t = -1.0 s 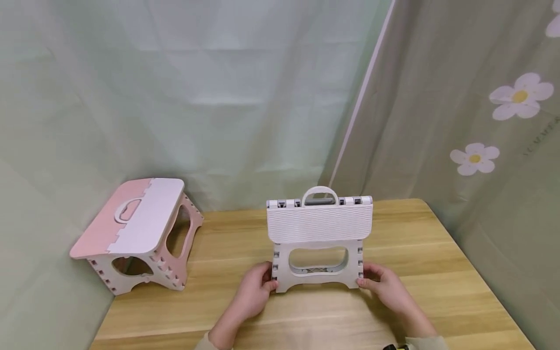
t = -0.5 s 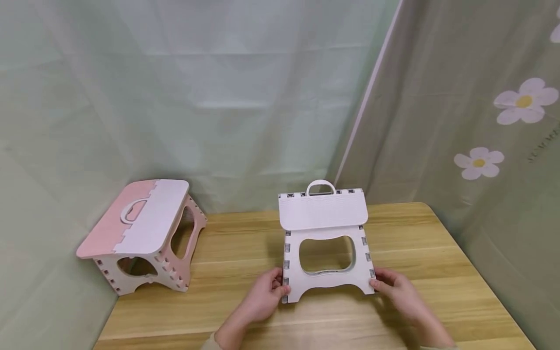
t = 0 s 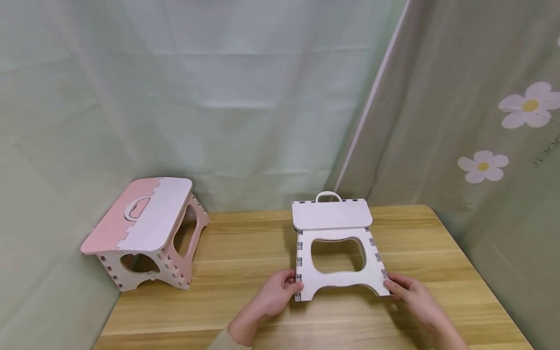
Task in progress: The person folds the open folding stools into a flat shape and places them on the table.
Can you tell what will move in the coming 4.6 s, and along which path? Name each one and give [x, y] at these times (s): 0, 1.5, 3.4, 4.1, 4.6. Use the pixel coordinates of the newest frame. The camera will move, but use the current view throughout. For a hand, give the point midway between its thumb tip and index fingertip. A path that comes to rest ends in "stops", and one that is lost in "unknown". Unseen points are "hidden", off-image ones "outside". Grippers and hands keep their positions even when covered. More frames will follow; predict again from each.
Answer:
white and grey folding stool: [337, 246] [388, 254] stops
left hand: [294, 283] [353, 292] [350, 289] [333, 284] [276, 276]
right hand: [376, 280] [433, 282] [442, 282] [445, 276] [431, 264]

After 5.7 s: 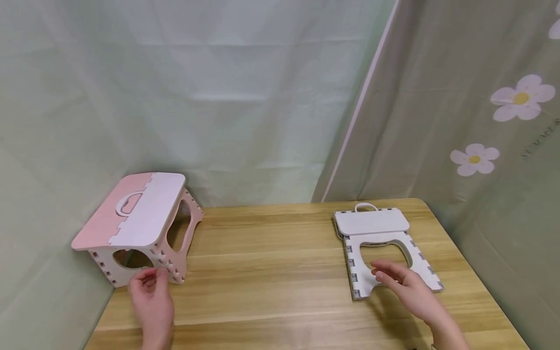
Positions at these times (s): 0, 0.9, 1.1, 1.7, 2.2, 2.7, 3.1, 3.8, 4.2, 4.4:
pink and white folding stool: [141, 228] [141, 228] [141, 229] [159, 227] [202, 225] [228, 228] [244, 232] [269, 236] [275, 234] [275, 234]
left hand: [151, 270] [154, 261] [156, 261] [166, 264] [183, 266] [196, 267] [205, 269] [223, 264] [228, 260] [228, 262]
right hand: [364, 269] [341, 278] [340, 277] [339, 276] [337, 277] [335, 279] [330, 280] [317, 267] [309, 265] [307, 265]

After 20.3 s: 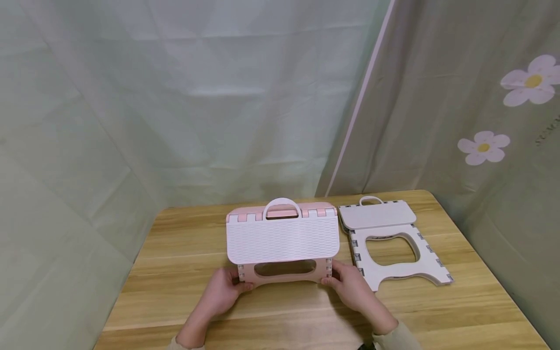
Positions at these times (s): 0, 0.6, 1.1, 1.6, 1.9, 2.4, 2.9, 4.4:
left hand: [243, 285] [243, 285] [244, 286] [244, 286] [243, 284] [244, 284] [242, 277] [242, 273]

